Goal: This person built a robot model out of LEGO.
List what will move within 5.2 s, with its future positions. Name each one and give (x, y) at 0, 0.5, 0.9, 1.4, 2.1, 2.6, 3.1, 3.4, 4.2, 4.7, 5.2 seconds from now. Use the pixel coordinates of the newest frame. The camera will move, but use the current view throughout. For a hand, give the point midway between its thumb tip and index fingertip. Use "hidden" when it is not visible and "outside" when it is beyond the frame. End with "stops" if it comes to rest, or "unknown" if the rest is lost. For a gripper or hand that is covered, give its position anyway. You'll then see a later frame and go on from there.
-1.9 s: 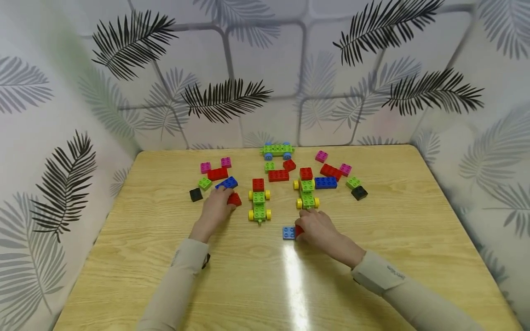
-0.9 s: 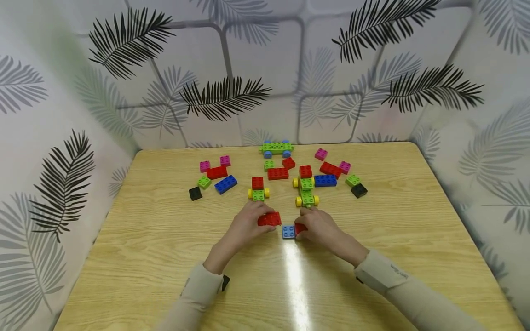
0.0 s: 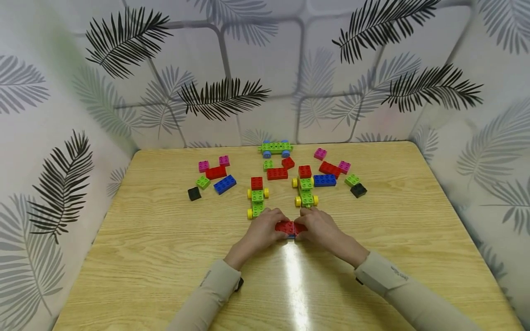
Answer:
long red brick: (284, 227) (284, 229) (285, 228) (286, 230) (282, 230) (279, 232) (278, 234) (278, 233) (279, 235) (275, 205) (263, 191)
green car base with yellow wheels and red top: (258, 200) (258, 200) (258, 200) (258, 200) (258, 200) (258, 200) (257, 200) (257, 204) (257, 206) (257, 210) (258, 213)
left hand: (288, 224) (290, 226) (289, 227) (288, 227) (283, 214) (257, 180) (262, 179) (263, 183) (263, 186) (263, 188) (264, 191)
right hand: (294, 228) (294, 227) (294, 227) (294, 227) (294, 226) (280, 225) (277, 228) (276, 228) (278, 228) (272, 202) (263, 189)

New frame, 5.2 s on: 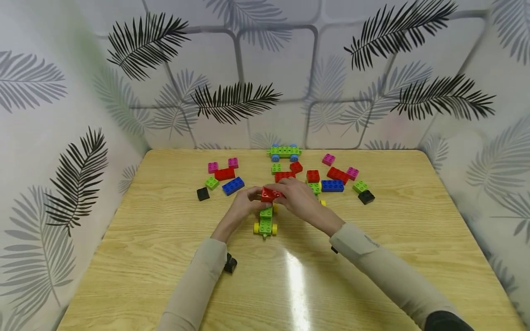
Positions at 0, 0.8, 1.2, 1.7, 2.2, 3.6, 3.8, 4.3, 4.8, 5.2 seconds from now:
green car base with yellow wheels and red top: (315, 188) (315, 188) (315, 188) (315, 188) (315, 188) (307, 214) stops
right hand: (271, 192) (270, 194) (269, 195) (270, 195) (308, 170) (303, 187) (302, 189) stops

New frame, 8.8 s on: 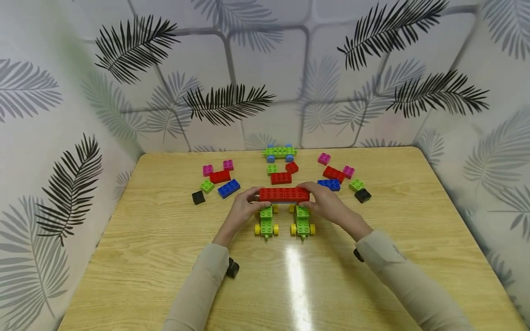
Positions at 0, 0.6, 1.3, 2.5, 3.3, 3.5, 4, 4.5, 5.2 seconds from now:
black square brick: (363, 195) (363, 195) (363, 195) (349, 188) (310, 192) stops
right hand: (297, 194) (296, 194) (297, 192) (341, 186) (306, 190) (306, 190) (305, 191) (302, 192) (298, 195)

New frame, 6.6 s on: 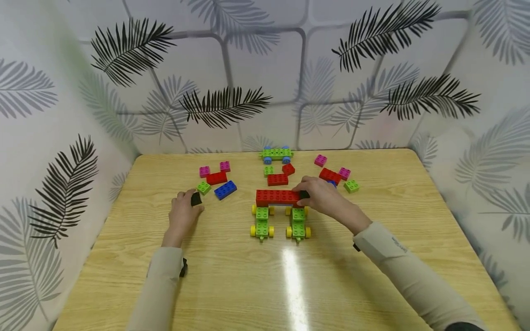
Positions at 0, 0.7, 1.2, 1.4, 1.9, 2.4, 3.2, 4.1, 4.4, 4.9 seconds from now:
black square brick: (195, 199) (237, 191) (249, 192) (250, 191) (255, 194) stops
left hand: (206, 195) (243, 188) (257, 190) (259, 189) (262, 192) (262, 192) (263, 193) (264, 194) (264, 190) (225, 175)

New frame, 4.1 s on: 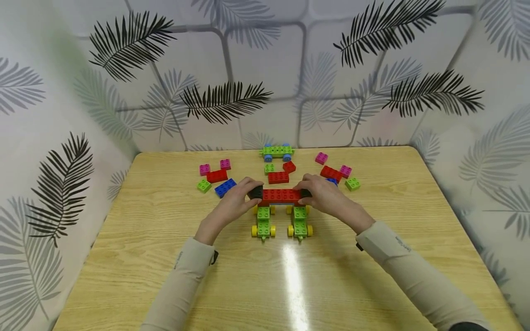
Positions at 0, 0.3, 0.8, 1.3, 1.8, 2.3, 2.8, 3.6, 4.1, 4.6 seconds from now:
lime green square brick: (204, 186) (204, 186) (204, 186) (204, 185) (207, 186) (217, 172) (262, 180) (273, 188) stops
left hand: (264, 191) (264, 187) (226, 172) (212, 180) (215, 182) (229, 169) (270, 179) (280, 187) stops

